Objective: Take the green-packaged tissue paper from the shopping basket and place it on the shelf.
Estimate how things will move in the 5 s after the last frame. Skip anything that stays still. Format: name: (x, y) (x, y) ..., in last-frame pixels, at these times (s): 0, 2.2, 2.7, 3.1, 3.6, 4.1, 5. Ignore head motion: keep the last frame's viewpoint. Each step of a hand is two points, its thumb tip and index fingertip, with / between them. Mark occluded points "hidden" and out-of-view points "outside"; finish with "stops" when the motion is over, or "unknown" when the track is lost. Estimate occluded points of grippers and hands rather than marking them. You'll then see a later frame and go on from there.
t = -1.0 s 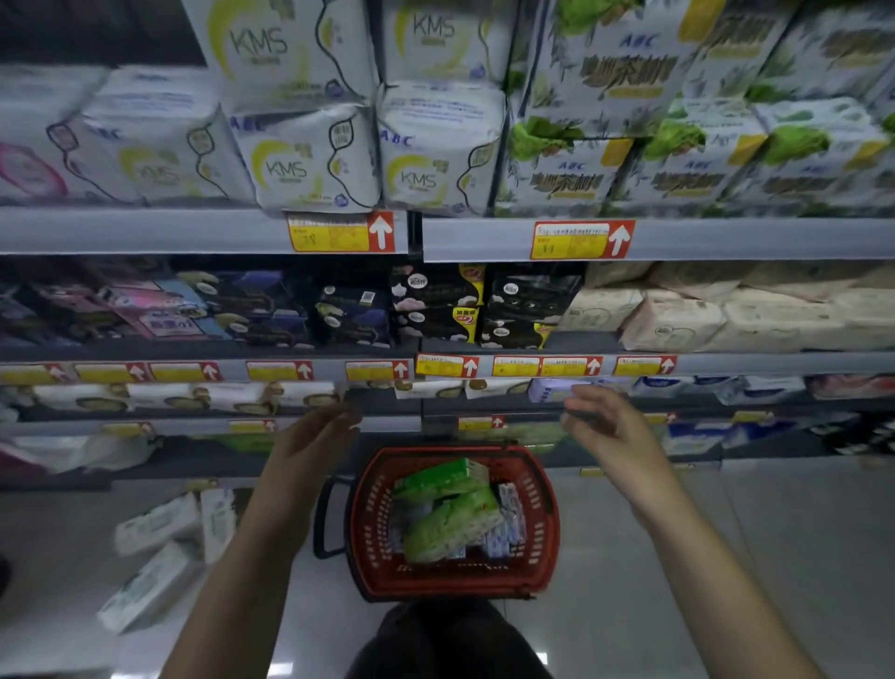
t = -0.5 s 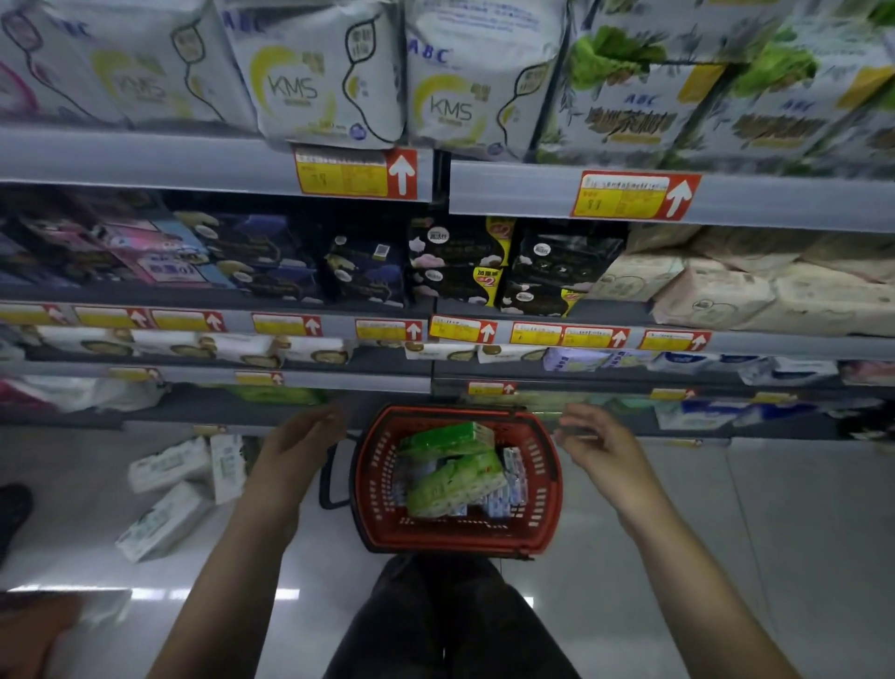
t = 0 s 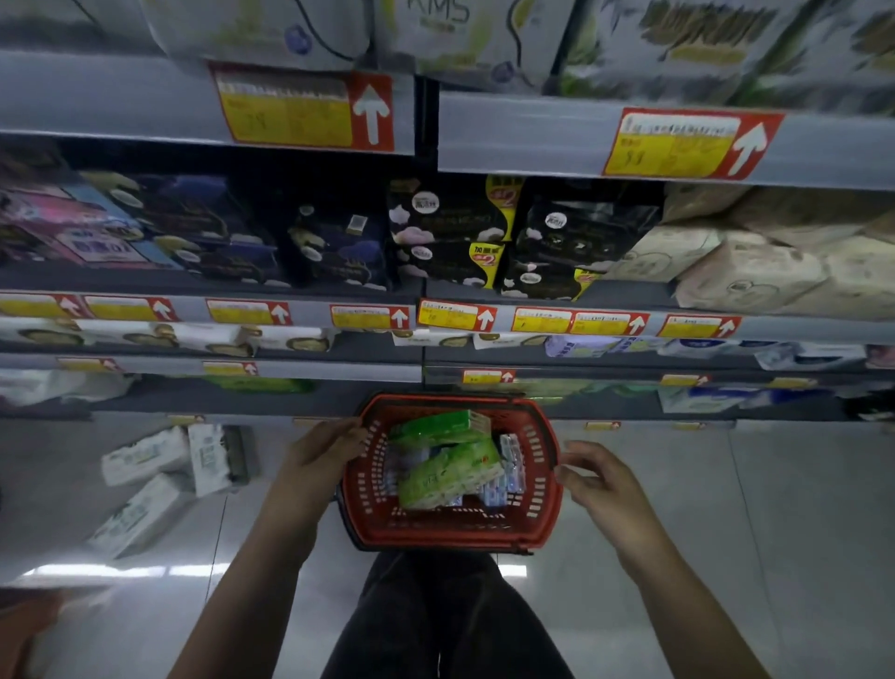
green tissue multipack: (450, 473) (449, 470) (447, 466) (444, 478) (445, 479) (445, 483) (446, 492)
right hand: (552, 464)/(555, 445) (478, 455)/(488, 470) (480, 472)/(483, 481) (493, 490)/(490, 484) (490, 485)/(490, 480) (497, 500)/(499, 487) (516, 510)/(513, 489)

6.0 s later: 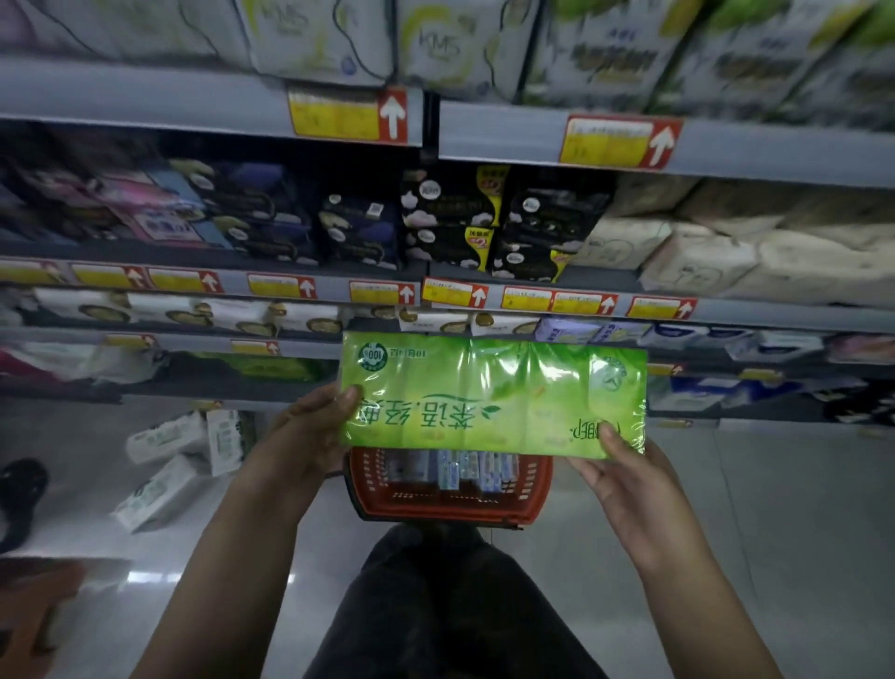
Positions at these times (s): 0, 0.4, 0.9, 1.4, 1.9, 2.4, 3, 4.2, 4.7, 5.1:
green tissue multipack: (494, 395) (508, 338) (515, 335) (567, 279) (574, 314) (481, 275) (459, 261) (508, 254) (567, 173) outside
left hand: (367, 395)/(373, 386) (356, 340)/(373, 335) (353, 335)/(373, 344) (374, 279)/(342, 198) (528, 327)/(533, 238) (441, 299)/(436, 250) (367, 311)/(393, 279) (285, 280)/(333, 241) (290, 199)/(334, 146) outside
right hand: (598, 428)/(590, 401) (630, 383)/(626, 353) (652, 368)/(643, 354) (714, 290)/(723, 228) (652, 266)/(643, 123) (719, 263)/(715, 163) (602, 368)/(596, 298) (668, 321)/(684, 250) (773, 264)/(800, 167) outside

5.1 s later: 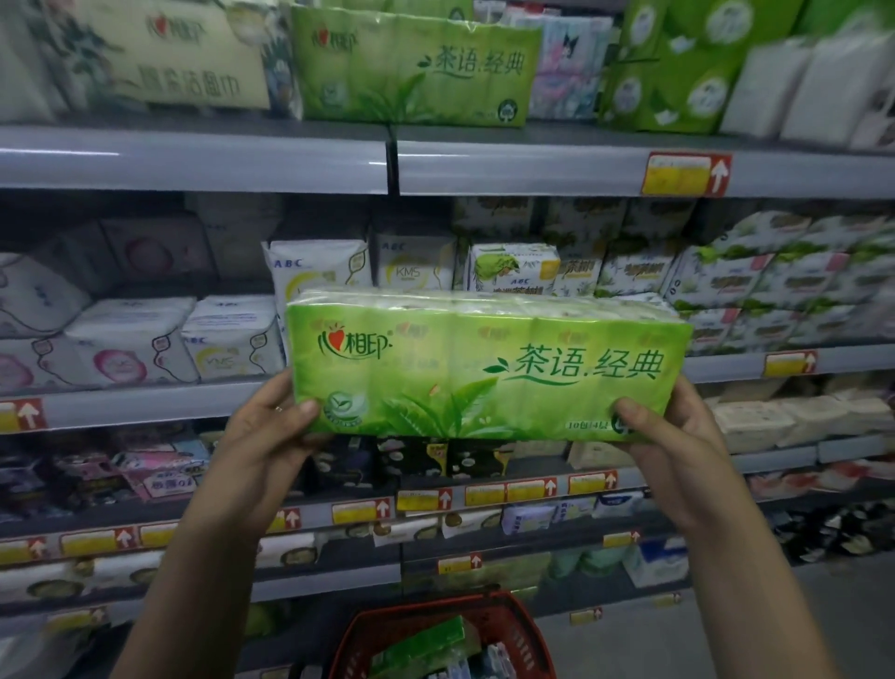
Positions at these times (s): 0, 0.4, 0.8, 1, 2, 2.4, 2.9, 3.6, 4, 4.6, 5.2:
green tissue multipack: (488, 368) (506, 306) (489, 262) (485, 225) outside outside (421, 42) (424, 99) (423, 101) (421, 97) (420, 94)
left hand: (317, 411)/(338, 363) (324, 351)/(340, 295) (323, 296)/(320, 246) (312, 256)/(307, 202) outside outside (287, 37)/(295, 10) (309, 91)/(305, 76) (310, 95)/(288, 72) (316, 72)/(279, 41) (292, 42)/(258, 6)
right hand: (627, 415)/(615, 349) (670, 347)/(648, 281) (671, 285)/(640, 227) (632, 246)/(636, 189) outside outside (512, 20)/outside (500, 97)/(509, 71) (503, 71)/(532, 36) (522, 38)/(558, 1) (558, 22)/outside

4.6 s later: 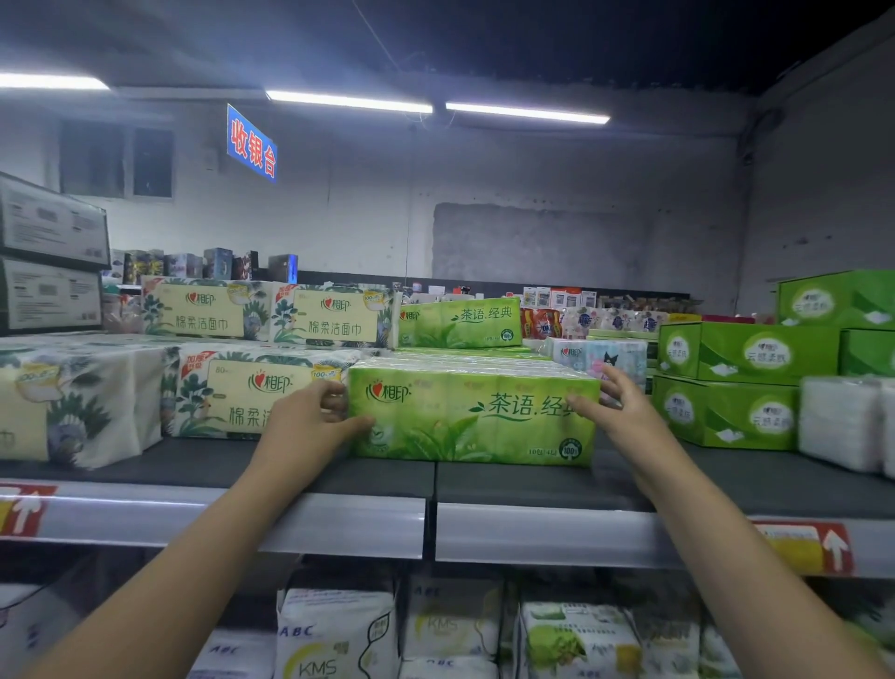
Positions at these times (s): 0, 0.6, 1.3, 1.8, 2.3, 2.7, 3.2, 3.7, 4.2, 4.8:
left hand: (373, 416)/(348, 388) (356, 397)/(337, 369) (349, 379)/(324, 362) (357, 375)/(342, 352) (306, 397)/(303, 359) (326, 482)/(332, 430) (330, 630)/(333, 565) outside outside outside
right hand: (565, 389)/(596, 354) (598, 379)/(603, 349) (625, 393)/(626, 356) (673, 393)/(680, 348) (748, 429)/(745, 378) (745, 486)/(756, 421) (737, 651)/(736, 598) outside outside outside

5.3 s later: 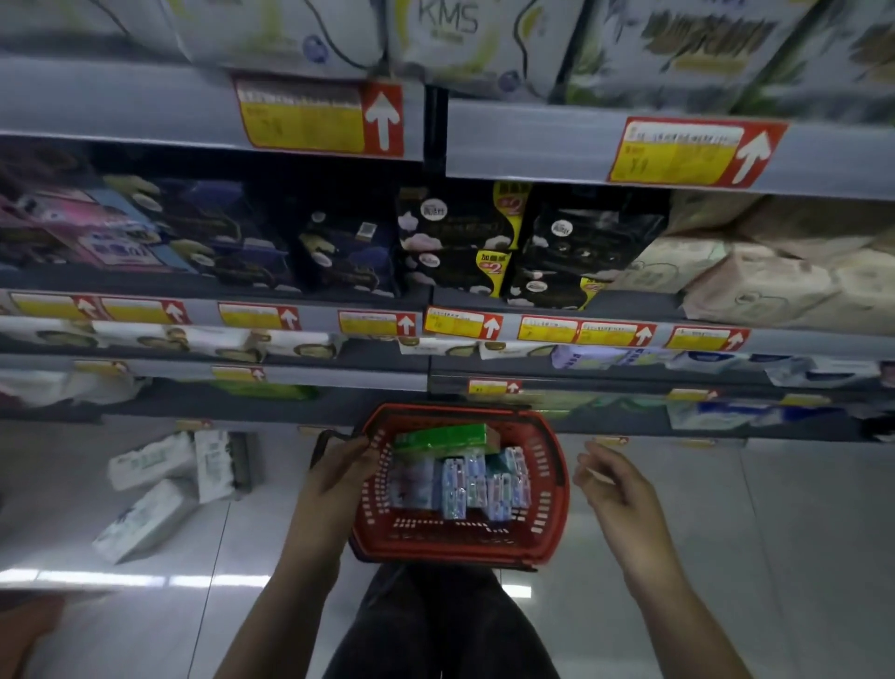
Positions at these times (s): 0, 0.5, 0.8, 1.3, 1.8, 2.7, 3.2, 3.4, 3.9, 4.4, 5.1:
green tissue multipack: (445, 440) (445, 440) (445, 440) (445, 440) (441, 439) (452, 459) (451, 494) (450, 504) (449, 506) (456, 520) (459, 522)
left hand: (380, 456)/(385, 446) (396, 484)/(401, 479) (381, 485)/(383, 483) unknown
right hand: (577, 469)/(579, 443) (531, 479)/(542, 458) (514, 496)/(527, 471) (492, 468)/(501, 441) (481, 458)/(488, 426) (487, 451)/(489, 443) (498, 484)/(495, 488) (495, 487)/(494, 496) (497, 484)/(493, 487) (517, 501)/(506, 494) (540, 500)/(527, 495)

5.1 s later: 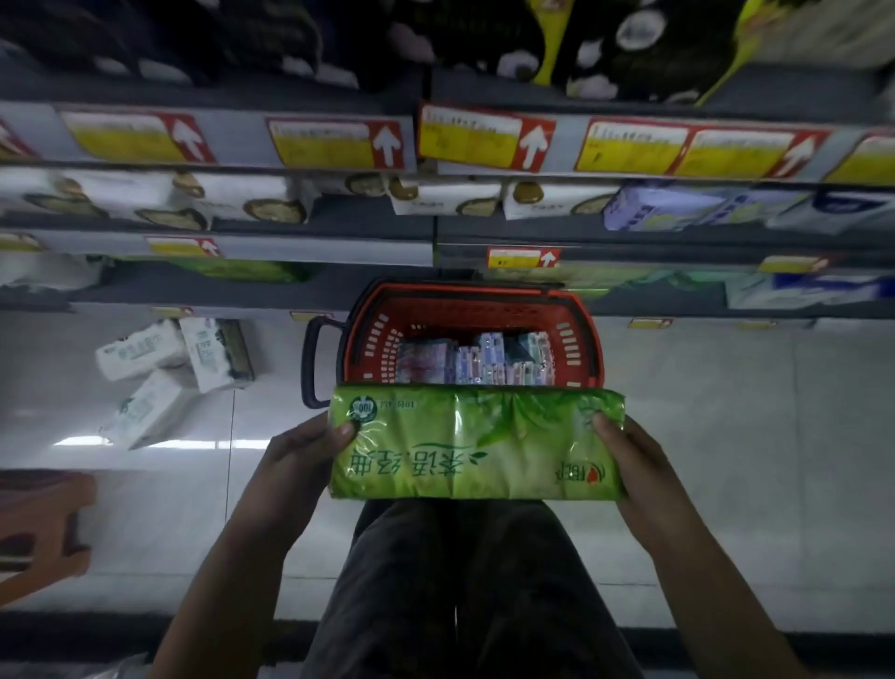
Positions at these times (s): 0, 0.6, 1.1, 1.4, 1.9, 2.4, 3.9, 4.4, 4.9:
green tissue multipack: (477, 442) (568, 519) hidden hidden hidden hidden hidden hidden hidden
left hand: (358, 418)/(376, 424) (266, 503)/(331, 418) unknown
right hand: (596, 417)/(568, 402) outside/(739, 432) unknown

